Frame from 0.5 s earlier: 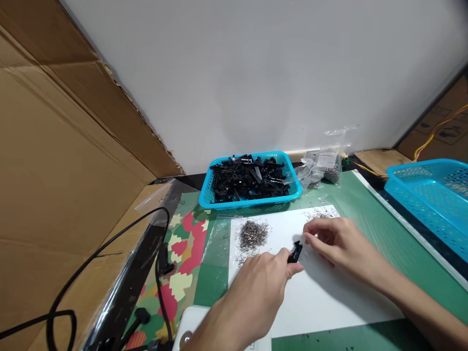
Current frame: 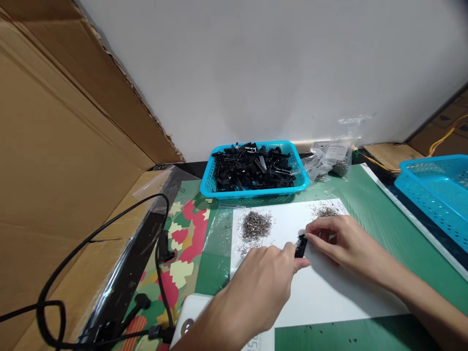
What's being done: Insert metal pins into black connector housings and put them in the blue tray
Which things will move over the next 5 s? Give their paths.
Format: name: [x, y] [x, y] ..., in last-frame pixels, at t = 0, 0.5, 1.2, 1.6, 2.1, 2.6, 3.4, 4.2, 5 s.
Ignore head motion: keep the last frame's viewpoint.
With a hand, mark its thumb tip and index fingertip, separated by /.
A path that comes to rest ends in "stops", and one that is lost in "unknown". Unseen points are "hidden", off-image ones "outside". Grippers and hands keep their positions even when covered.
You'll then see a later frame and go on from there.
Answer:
black connector housing: [301, 248] [300, 249] [299, 247] [296, 241] [290, 228] [295, 243] [296, 244] [298, 248] [299, 248]
thin metal insertion tool: hidden [320, 241] [322, 234] [315, 244] [304, 259] [323, 230] [314, 230] [311, 222] [310, 218]
left hand: [297, 263]/[291, 274] [298, 263]/[289, 275] [294, 261]/[287, 274] [289, 254]/[285, 268] [295, 237]/[287, 253] [294, 259]/[287, 261] [300, 259]/[286, 261] [299, 259]/[287, 266] [292, 266]/[287, 272]
right hand: [308, 235]/[307, 246] [311, 236]/[314, 252] [316, 232]/[316, 246] [307, 267]/[306, 270] [308, 257]/[304, 267] [322, 221]/[322, 227] [314, 228]/[314, 232] [306, 220]/[309, 228] [303, 219]/[309, 231]

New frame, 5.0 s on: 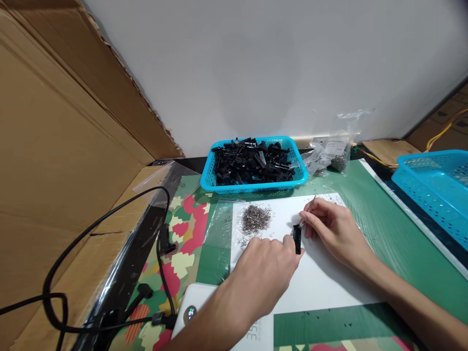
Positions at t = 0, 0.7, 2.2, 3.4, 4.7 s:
black connector housing: [297, 240] [297, 238] [296, 220] [286, 218] [300, 242]
thin metal insertion tool: [308, 211] [318, 205] [328, 251] [313, 233] [316, 226]
left hand: [290, 257]/[285, 262] [290, 254]/[286, 259] [313, 235]/[306, 238] [298, 229]/[299, 226] [307, 261]/[287, 263]
right hand: [301, 212]/[307, 223] [312, 205]/[315, 218] [313, 242]/[310, 254] [298, 234]/[298, 244] [309, 230]/[312, 241]

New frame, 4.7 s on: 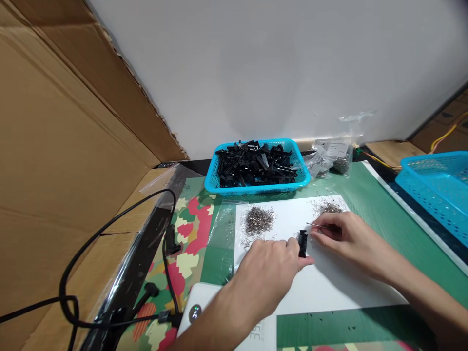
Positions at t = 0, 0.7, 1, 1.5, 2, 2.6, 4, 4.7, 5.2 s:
black connector housing: [303, 244] [302, 243] [301, 243] [300, 242] [297, 235] [297, 238] [295, 231] [297, 228] [295, 224]
thin metal insertion tool: [318, 227] [316, 227] [315, 230] [316, 229] [322, 227] [321, 230] [325, 241] [316, 240] [321, 234]
left hand: [309, 263]/[290, 264] [309, 261]/[289, 264] [307, 259]/[289, 265] [304, 259]/[287, 265] [301, 247]/[287, 256] [303, 249]/[289, 258] [302, 242]/[290, 257] [301, 234]/[297, 244] [299, 231]/[295, 243]
right hand: [312, 231]/[315, 243] [312, 230]/[309, 238] [310, 229]/[306, 241] [311, 227]/[305, 238] [316, 232]/[320, 241] [323, 237]/[317, 244] [317, 245]/[315, 256] [303, 246]/[306, 248] [303, 240]/[305, 246]

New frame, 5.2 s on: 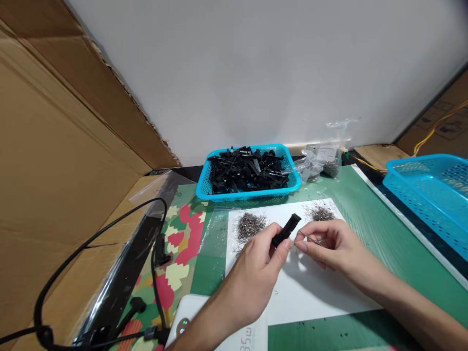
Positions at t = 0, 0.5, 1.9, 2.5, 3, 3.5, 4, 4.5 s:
black connector housing: [286, 231] [289, 246] stops
thin metal insertion tool: [312, 240] [324, 226] [309, 243] [308, 241] [322, 219] [312, 224] [310, 227] [309, 232]
left hand: [290, 238]/[287, 250] [298, 255]/[281, 274] [294, 262]/[278, 286] [299, 255]/[282, 284] [295, 260]/[281, 286] [291, 258]/[277, 286] [294, 258]/[278, 285] [292, 258]/[280, 282]
right hand: [293, 247]/[297, 252] [308, 231]/[315, 244] [301, 242]/[310, 263] [302, 240]/[303, 254] [314, 222]/[306, 229] [305, 219]/[300, 234] [300, 222]/[295, 236] [301, 225]/[295, 237]

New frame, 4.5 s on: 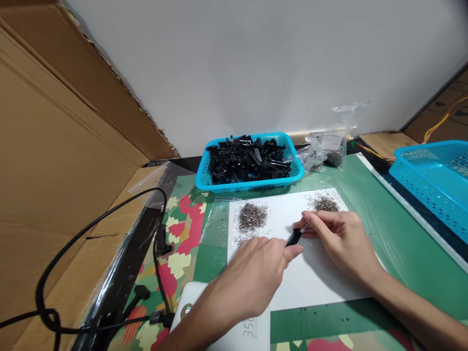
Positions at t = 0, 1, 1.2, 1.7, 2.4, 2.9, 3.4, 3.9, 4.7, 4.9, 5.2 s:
black connector housing: [293, 238] [265, 199] [265, 200] [262, 202] [280, 208] [296, 226] [294, 227] [295, 233] [262, 199] [264, 201] [273, 209]
thin metal insertion tool: [311, 221] [340, 199] [343, 224] [339, 229] [334, 237] [319, 228] [321, 226] [320, 240] hidden hidden hidden
left hand: [293, 248]/[281, 270] [261, 200]/[260, 221] [263, 201]/[258, 223] [265, 195]/[265, 221] [279, 209]/[278, 234] [310, 238]/[303, 246] [307, 238]/[299, 245] [302, 242]/[298, 250] [274, 202]/[273, 211] [280, 205]/[273, 217] [289, 217]/[278, 228]
right hand: [303, 214]/[296, 226] [330, 201]/[336, 214] [332, 230]/[334, 233] [334, 241]/[333, 248] [325, 251]/[334, 258] [302, 242]/[304, 250] [301, 240]/[303, 246] [298, 239]/[317, 254] [306, 236]/[304, 240] [303, 237]/[300, 243] [303, 235]/[304, 239]

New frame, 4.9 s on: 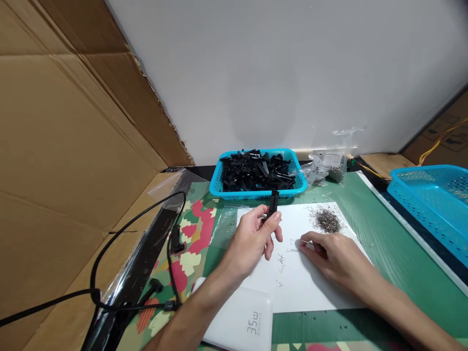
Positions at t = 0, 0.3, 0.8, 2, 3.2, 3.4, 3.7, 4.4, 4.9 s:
black connector housing: [272, 207] [280, 214] [280, 211] [296, 231] [296, 229] [297, 228] [300, 231] [310, 232] [309, 234]
thin metal insertion tool: hidden hidden hidden [320, 254] [327, 260] [326, 265] [326, 273] [344, 276] [342, 275]
left hand: [286, 211]/[279, 222] [294, 222]/[284, 232] [286, 213]/[279, 234] [300, 241]/[296, 252] [301, 239]/[296, 248] [302, 239]/[297, 247] [304, 240]/[298, 251] [306, 234]/[319, 241] [305, 234]/[316, 240]
right hand: [305, 245]/[303, 251] [306, 243]/[307, 248] [310, 244]/[307, 247] [305, 250]/[299, 252] [308, 251]/[301, 248] [313, 255]/[301, 251] [316, 252]/[306, 255] [324, 253]/[317, 250] [322, 252]/[311, 251]

